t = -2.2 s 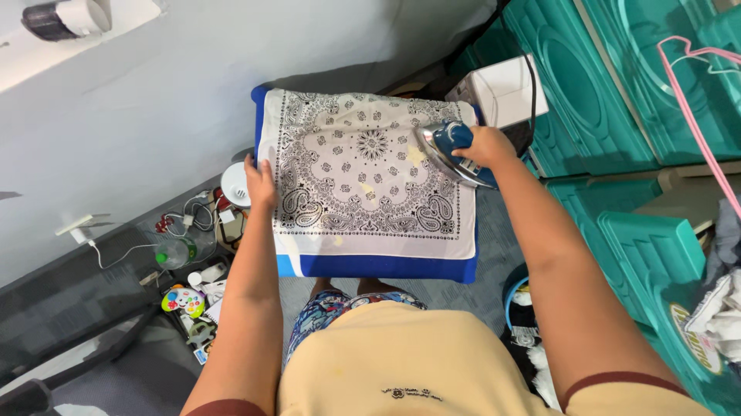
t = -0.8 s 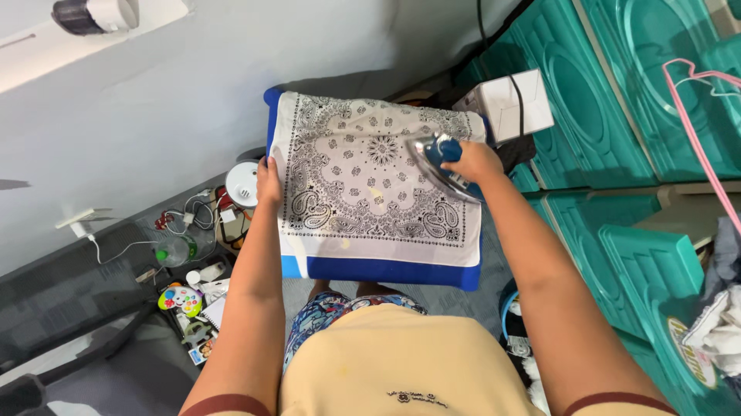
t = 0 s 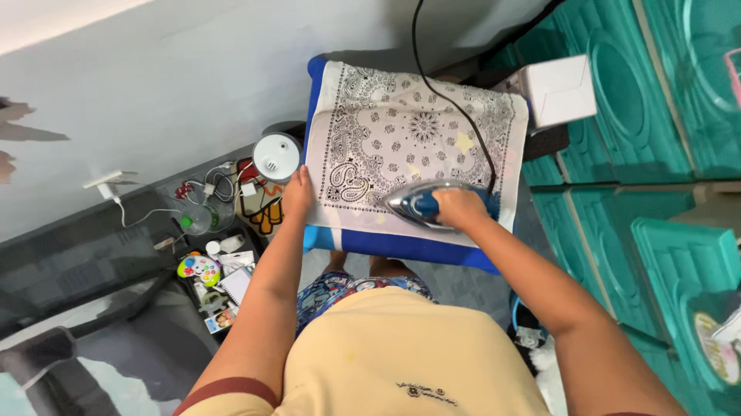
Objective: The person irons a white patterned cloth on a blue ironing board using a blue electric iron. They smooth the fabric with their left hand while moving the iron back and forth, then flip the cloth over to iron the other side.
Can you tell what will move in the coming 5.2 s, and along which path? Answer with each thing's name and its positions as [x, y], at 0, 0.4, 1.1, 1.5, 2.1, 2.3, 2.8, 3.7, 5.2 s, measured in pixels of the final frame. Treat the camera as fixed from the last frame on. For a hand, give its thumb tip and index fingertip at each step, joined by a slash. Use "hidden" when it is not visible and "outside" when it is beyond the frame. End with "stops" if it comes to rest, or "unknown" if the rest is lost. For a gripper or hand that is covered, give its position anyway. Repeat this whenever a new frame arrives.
blue electric iron: [437, 205] [423, 149] [397, 205] [379, 159] [374, 155] [385, 187] [443, 207] [501, 157] [495, 165]
left hand: [303, 168]/[300, 173] [302, 171]/[300, 178] [312, 182]/[313, 182] [313, 212]/[313, 197] [310, 200]/[311, 189] [307, 152]/[307, 149] [328, 153]/[309, 131] [326, 157]/[309, 136] [307, 163]/[296, 159]
right hand: [436, 215]/[438, 204] [413, 157]/[423, 137] [392, 216]/[396, 203] [370, 171]/[378, 154] [362, 170]/[372, 153] [371, 199]/[382, 184] [430, 216]/[448, 203] [499, 160]/[518, 143] [497, 177]/[511, 160]

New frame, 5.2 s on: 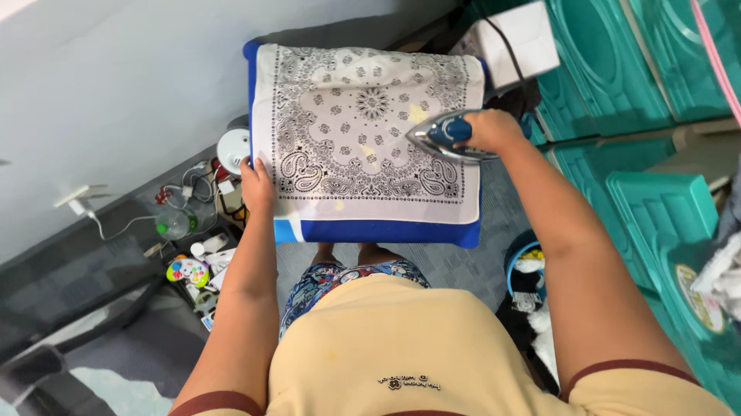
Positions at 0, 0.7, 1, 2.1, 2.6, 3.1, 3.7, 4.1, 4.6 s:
blue electric iron: [454, 136] [415, 161] [407, 198] [360, 135] [347, 186] [316, 118] [313, 142] [322, 189] [363, 180]
left hand: [257, 160]/[248, 157] [256, 166]/[256, 174] [258, 163]/[257, 170] [257, 165]/[264, 173] [257, 163]/[276, 183] [284, 203]/[281, 191] [241, 173]/[263, 181] [236, 160]/[259, 167] [275, 166]/[264, 145]
right hand: [457, 148]/[470, 128] [409, 176]/[418, 159] [405, 213]/[408, 198] [349, 149]/[357, 129] [344, 198]/[346, 186] [308, 129]/[316, 106] [305, 155]/[311, 136] [316, 205]/[320, 190] [354, 194]/[365, 176]

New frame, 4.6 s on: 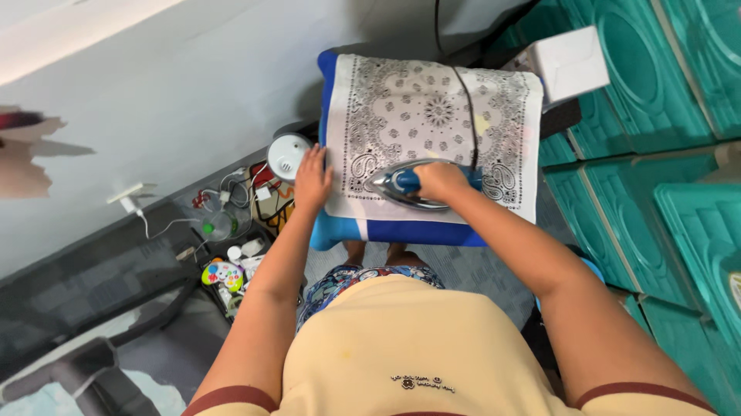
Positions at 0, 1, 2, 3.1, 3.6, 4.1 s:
blue electric iron: [419, 184] [478, 121] [416, 71] [354, 53] [359, 90] [367, 125]
left hand: [331, 169]/[322, 149] [354, 117]/[340, 93] [321, 61]/[311, 54] [313, 125]/[311, 130] [316, 139]/[311, 141] [327, 195]/[321, 197]
right hand: [411, 197]/[420, 180] [472, 126]/[486, 110] [408, 83]/[418, 62] [345, 60]/[355, 40] [351, 98]/[357, 80] [361, 138]/[365, 121]

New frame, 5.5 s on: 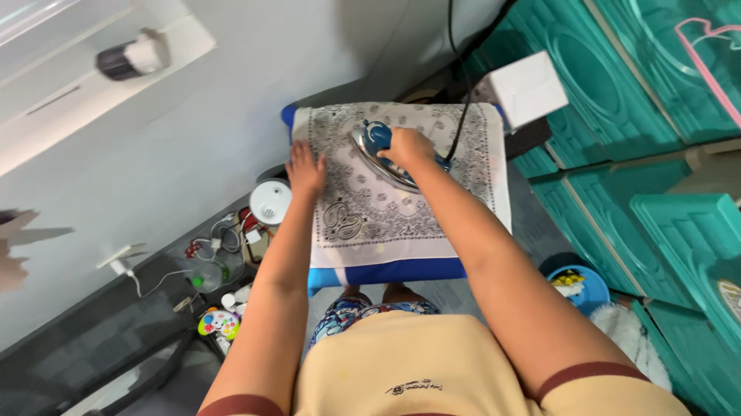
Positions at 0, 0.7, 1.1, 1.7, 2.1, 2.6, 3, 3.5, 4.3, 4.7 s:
blue electric iron: [391, 154] [466, 141] [500, 137] [493, 187] [499, 223] [491, 251] [452, 254] [407, 261] [447, 251] [474, 245]
left hand: [323, 155]/[303, 139] [306, 146]/[280, 136] [298, 151]/[278, 147] [286, 190]/[283, 190] [290, 210]/[286, 209] [299, 235]/[297, 242] [299, 234]/[298, 242] [300, 232]/[299, 238] [296, 233]/[294, 241] [296, 234]/[293, 241]
right hand: [379, 156]/[392, 141] [458, 142]/[480, 125] [493, 139]/[512, 124] [492, 197]/[503, 179] [496, 238]/[505, 220] [486, 264]/[494, 252] [446, 270]/[454, 257] [403, 277]/[408, 266] [441, 263]/[451, 255] [473, 259]/[480, 247]

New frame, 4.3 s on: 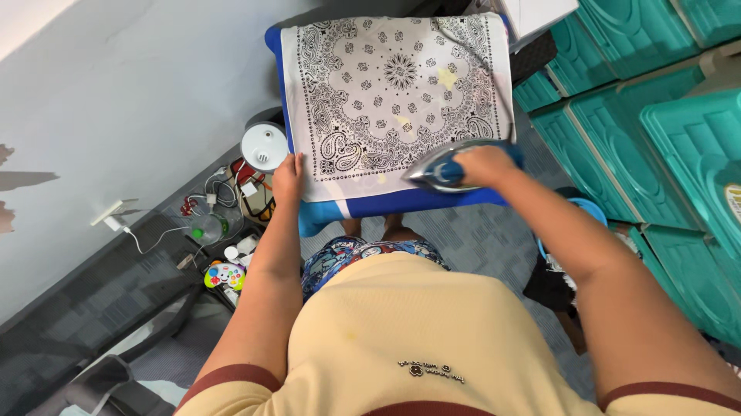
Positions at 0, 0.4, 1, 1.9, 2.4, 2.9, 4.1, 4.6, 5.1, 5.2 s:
blue electric iron: [459, 166] [487, 160] [392, 162] [456, 86] outside outside outside outside stops
right hand: [452, 179]/[463, 171] [485, 174]/[492, 163] [382, 178]/[393, 163] [448, 93]/[465, 71] [527, 24]/[531, 16] outside outside [565, 7]/outside [556, 19]/[593, 2] [553, 26]/[592, 8]

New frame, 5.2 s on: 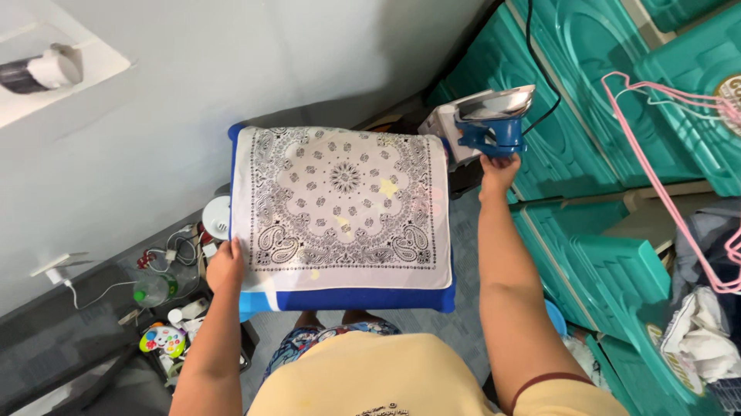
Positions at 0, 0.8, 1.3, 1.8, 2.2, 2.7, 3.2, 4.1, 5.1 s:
white paisley bandana: [342, 208] [350, 201] [360, 191] [358, 211] [353, 220] [351, 221] [354, 238] [354, 231] [352, 227]
left hand: [236, 240]/[234, 251] [247, 214]/[245, 220] [206, 166]/[220, 172] [246, 251]/[249, 256] [244, 265]/[242, 269] [240, 225]/[244, 230] [246, 242]/[243, 246] [263, 157]/[257, 160] [265, 237]/[251, 237]
right hand: [479, 153]/[510, 143] [452, 232]/[456, 233] [512, 195]/[509, 196] [458, 273]/[461, 271] [453, 279]/[456, 278] [449, 237]/[447, 244] [453, 256]/[455, 255] [439, 162]/[440, 169] [439, 244]/[453, 239]

